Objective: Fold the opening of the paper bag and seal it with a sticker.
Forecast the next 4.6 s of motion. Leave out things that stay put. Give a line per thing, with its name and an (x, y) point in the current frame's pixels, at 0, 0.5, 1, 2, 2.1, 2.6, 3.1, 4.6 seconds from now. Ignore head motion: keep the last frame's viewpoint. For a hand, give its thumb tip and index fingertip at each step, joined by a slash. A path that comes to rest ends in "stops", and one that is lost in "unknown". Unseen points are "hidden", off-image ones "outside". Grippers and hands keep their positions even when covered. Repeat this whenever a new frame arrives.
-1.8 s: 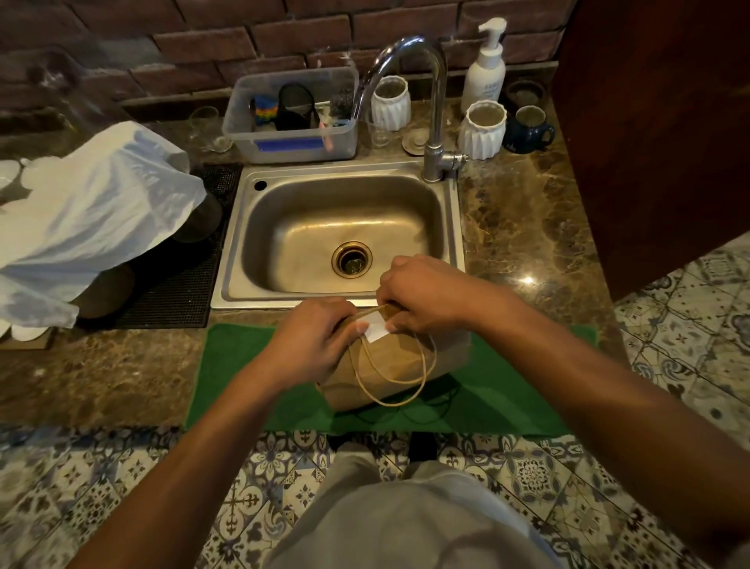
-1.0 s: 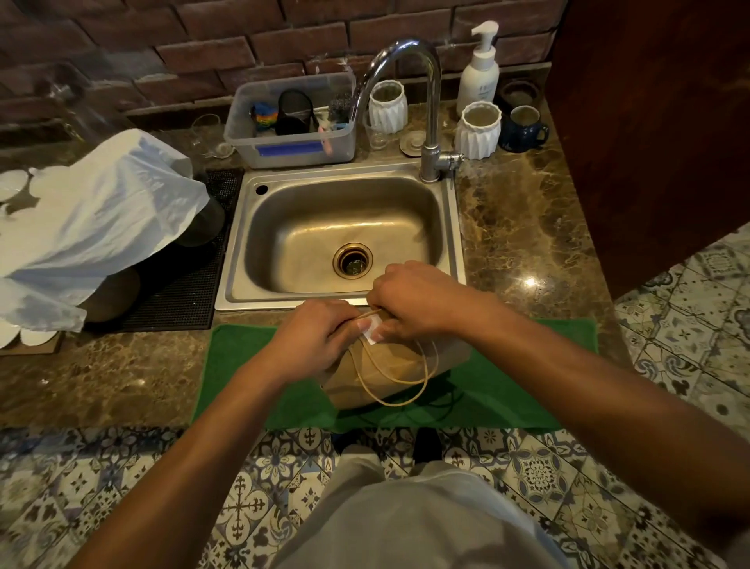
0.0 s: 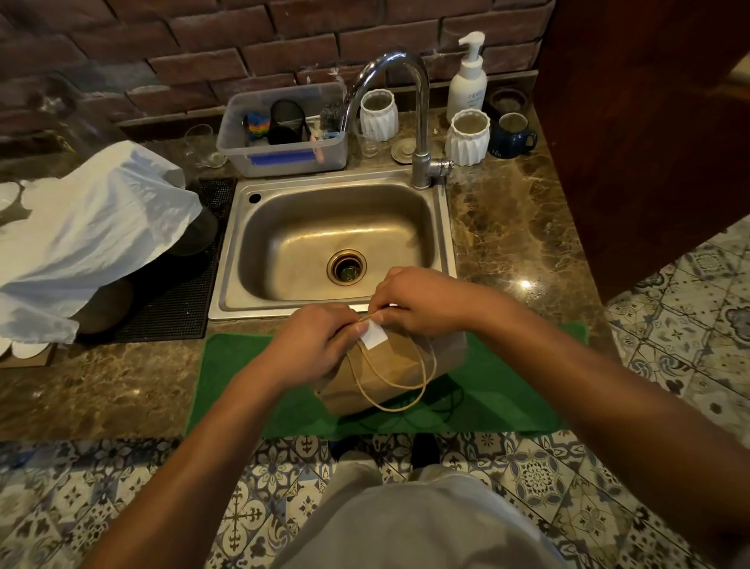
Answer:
brown paper bag with white sticker: (389, 365) (388, 372) (387, 370) (388, 371) (383, 368) (381, 356) (368, 361) outside
left hand: (369, 324)/(355, 342) (368, 334)/(352, 351) (363, 333)/(349, 351) (351, 354)/(341, 365) (345, 354)/(338, 359) (311, 345)/(319, 311) (295, 313)/(314, 296) outside
right hand: (371, 319)/(378, 326) (367, 329)/(378, 332) (384, 333)/(389, 329) (386, 345)/(392, 324) (393, 334)/(396, 314) (424, 298)/(406, 273) (430, 300)/(414, 285) outside

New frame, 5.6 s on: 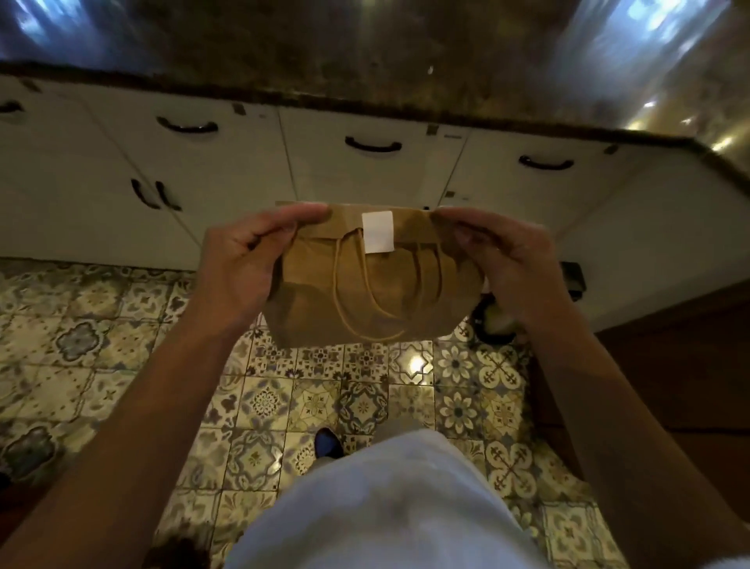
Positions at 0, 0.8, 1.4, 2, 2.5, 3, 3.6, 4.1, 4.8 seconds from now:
brown paper bag with white sticker: (375, 278) (456, 45) outside outside outside outside outside stops
left hand: (293, 227)/(317, 206) outside outside outside outside outside outside outside outside
right hand: (462, 232)/(446, 208) (456, 17)/(479, 18) outside outside outside outside outside outside outside

